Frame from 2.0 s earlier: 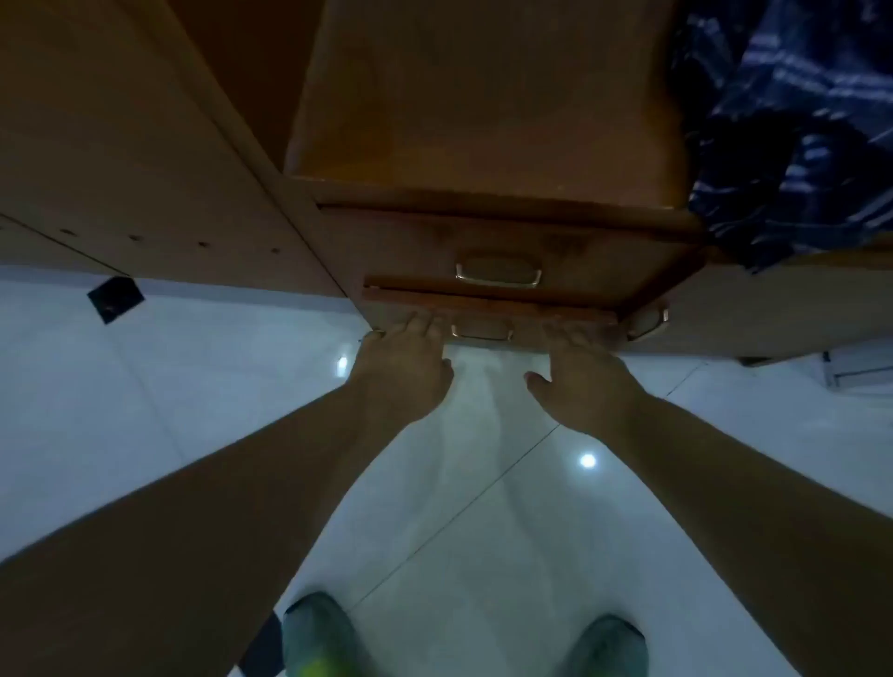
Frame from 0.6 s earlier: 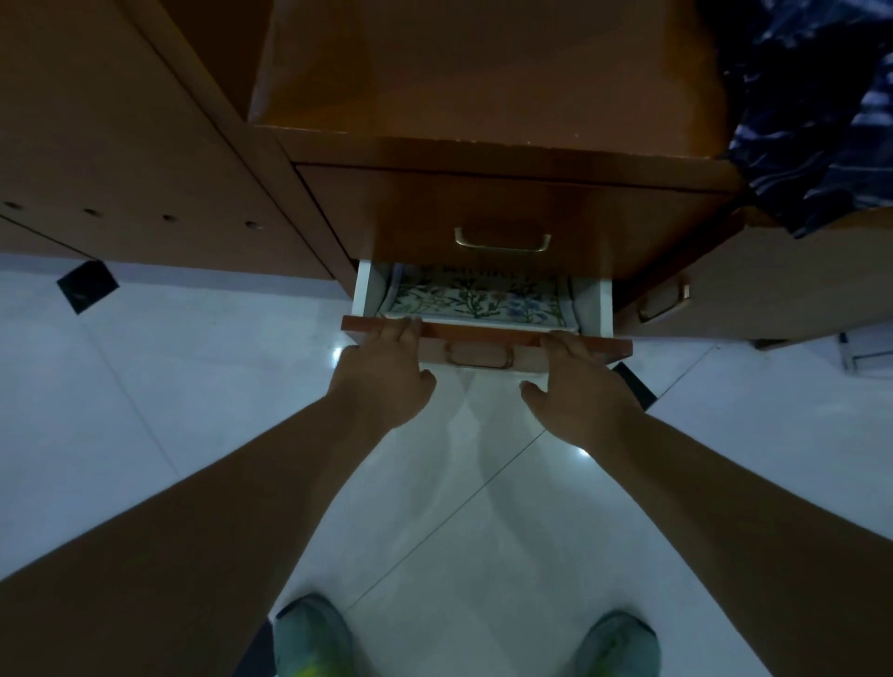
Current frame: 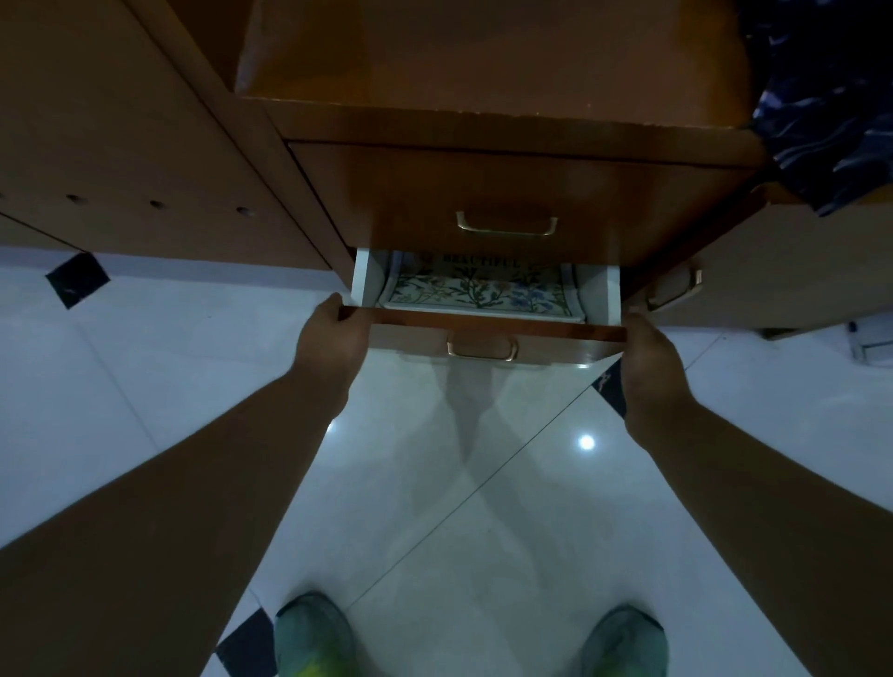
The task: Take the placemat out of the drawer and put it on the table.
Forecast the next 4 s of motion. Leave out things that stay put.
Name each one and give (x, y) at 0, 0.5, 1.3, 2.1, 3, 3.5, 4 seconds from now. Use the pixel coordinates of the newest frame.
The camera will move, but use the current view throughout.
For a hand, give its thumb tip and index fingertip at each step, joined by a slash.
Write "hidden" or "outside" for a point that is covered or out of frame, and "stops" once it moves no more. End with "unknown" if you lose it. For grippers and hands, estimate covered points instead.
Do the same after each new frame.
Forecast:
wooden drawer with metal handle: (483, 327) (481, 346) (482, 375) stops
stack of white floral BEAUTIFUL placemats: (481, 281) (481, 281) (481, 281) (484, 291) (489, 289) (507, 293) (502, 328)
left hand: (372, 309)/(354, 306) (374, 339)/(347, 320) (417, 339)/(402, 321) (419, 349)/(403, 348) (449, 354)/(415, 337) (410, 351)/(404, 332) (390, 361)/(388, 368)
right hand: (622, 311)/(603, 322) (625, 340)/(625, 342) (562, 344)/(581, 316) (533, 341)/(543, 357) (559, 322)/(554, 308) (588, 346)/(577, 341) (575, 387)/(590, 364)

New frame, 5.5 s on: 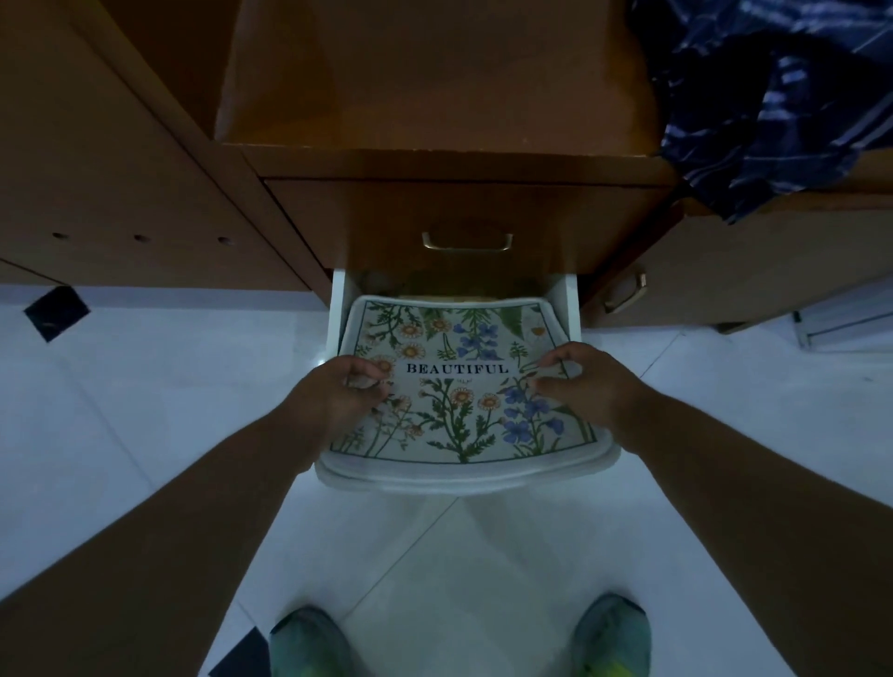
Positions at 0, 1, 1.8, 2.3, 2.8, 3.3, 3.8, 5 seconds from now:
stack of white floral BEAUTIFUL placemats: (459, 377) (557, 287) hidden hidden hidden hidden hidden hidden
left hand: (387, 380)/(382, 372) (188, 253)/(186, 88) unknown
right hand: (528, 379)/(541, 364) (867, 298)/(867, 127) unknown

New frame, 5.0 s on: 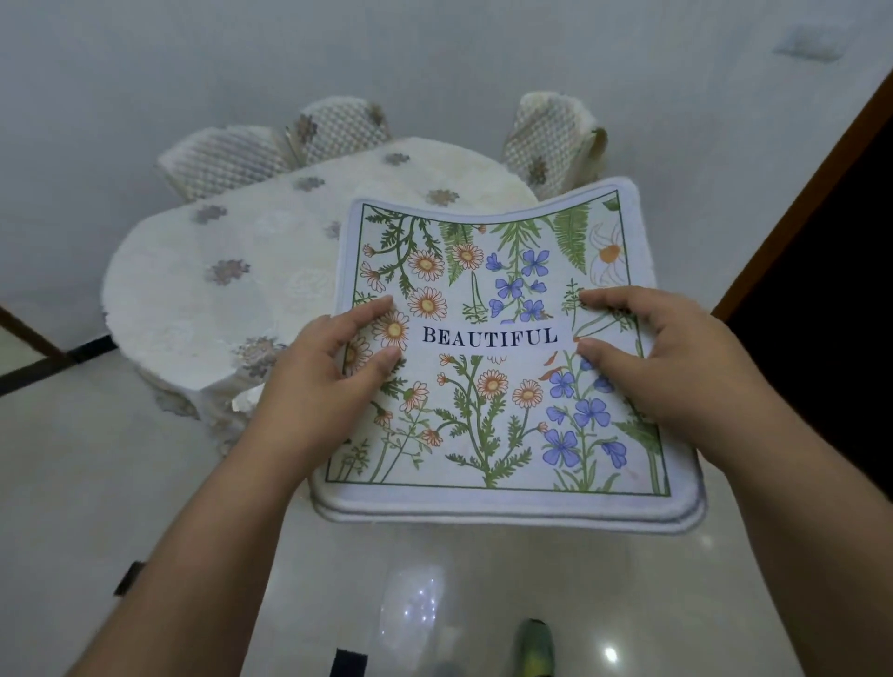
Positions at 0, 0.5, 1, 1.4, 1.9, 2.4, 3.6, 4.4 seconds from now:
stack of white floral BEAUTIFUL placemats: (491, 348) (475, 275) (415, 218) (362, 195) (358, 178) (362, 169) (365, 216) (366, 218)
left hand: (395, 346)/(389, 293) (399, 290)/(380, 246) (356, 229)/(342, 200) (311, 203)/(300, 180) (312, 202)/(304, 165) (321, 196)/(315, 164) (330, 242)/(327, 227) (365, 257)/(339, 245)
right hand: (580, 339)/(580, 292) (541, 258)/(531, 221) (465, 203)/(460, 178) (408, 185)/(404, 168) (408, 174)/(395, 157) (409, 169)/(389, 158) (407, 210)/(387, 203) (414, 245)/(395, 222)

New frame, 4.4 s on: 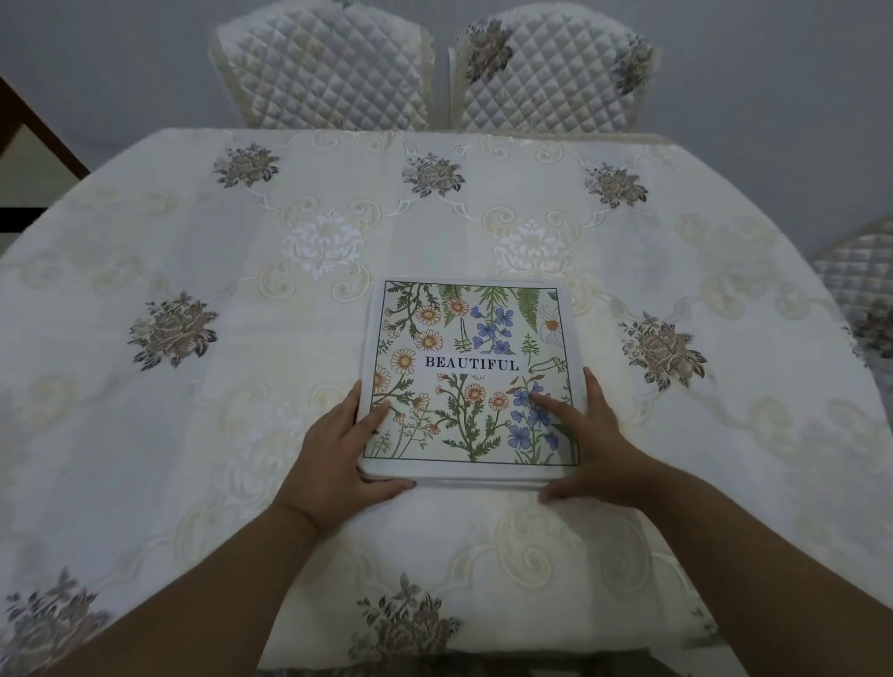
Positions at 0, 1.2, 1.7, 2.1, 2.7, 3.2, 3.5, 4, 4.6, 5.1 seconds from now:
stack of white floral BEAUTIFUL placemats: (472, 370) (465, 376) (472, 443) (472, 443) hidden hidden hidden hidden hidden hidden
left hand: (412, 481)/(386, 398) (404, 451)/(380, 387) outside/(137, 499) unknown
right hand: (538, 502)/(531, 398) (524, 439)/(540, 402) outside/(519, 492) unknown

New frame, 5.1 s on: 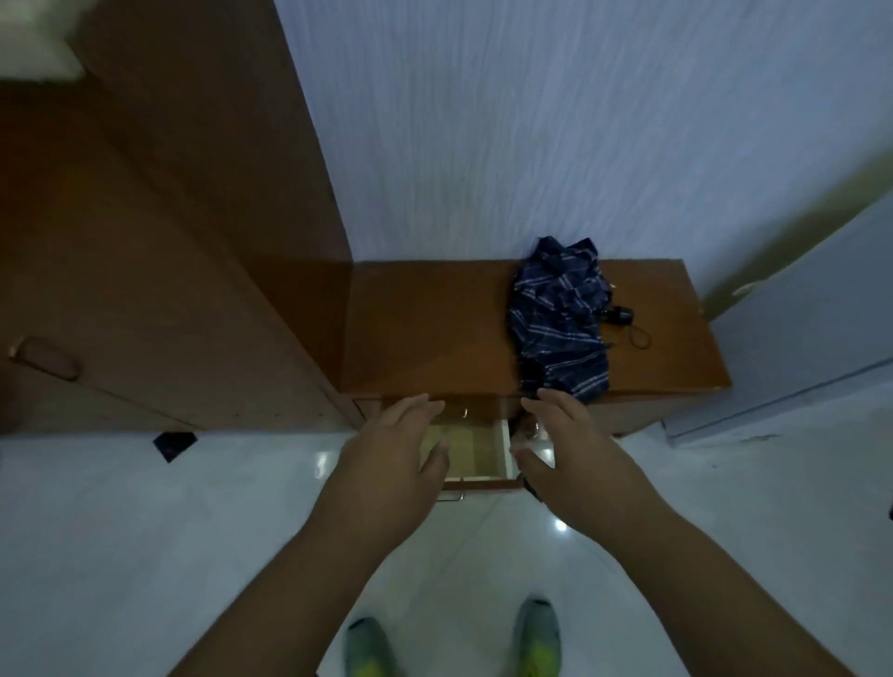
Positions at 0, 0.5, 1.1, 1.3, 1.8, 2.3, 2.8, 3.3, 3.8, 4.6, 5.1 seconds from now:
wooden drawer with metal handle: (453, 409) (453, 409) (444, 408) (444, 431) (445, 457) (439, 441) stops
blue floral placemats with lettered border: hidden hidden hidden (438, 424) (438, 424) (438, 432) (437, 432) (437, 434) (439, 459) (443, 494) (491, 451)
left hand: (443, 435)/(443, 396) (438, 450)/(433, 413) (433, 462)/(436, 434) (438, 454)/(441, 455) (418, 444)/(412, 421) (412, 454)/(398, 432) (397, 442)/(395, 429) (393, 432)/(392, 425) (387, 474)/(389, 461) (395, 494)/(397, 461) (388, 431)/(380, 370)
right hand: (516, 446)/(525, 395) (464, 462)/(467, 430) (454, 460)/(449, 432) (454, 460)/(448, 455) (481, 444)/(482, 427) (462, 447)/(480, 429) (484, 442)/(484, 424) (490, 438)/(490, 426) (501, 461)/(499, 461) (491, 498)/(491, 457) (570, 426)/(577, 356)

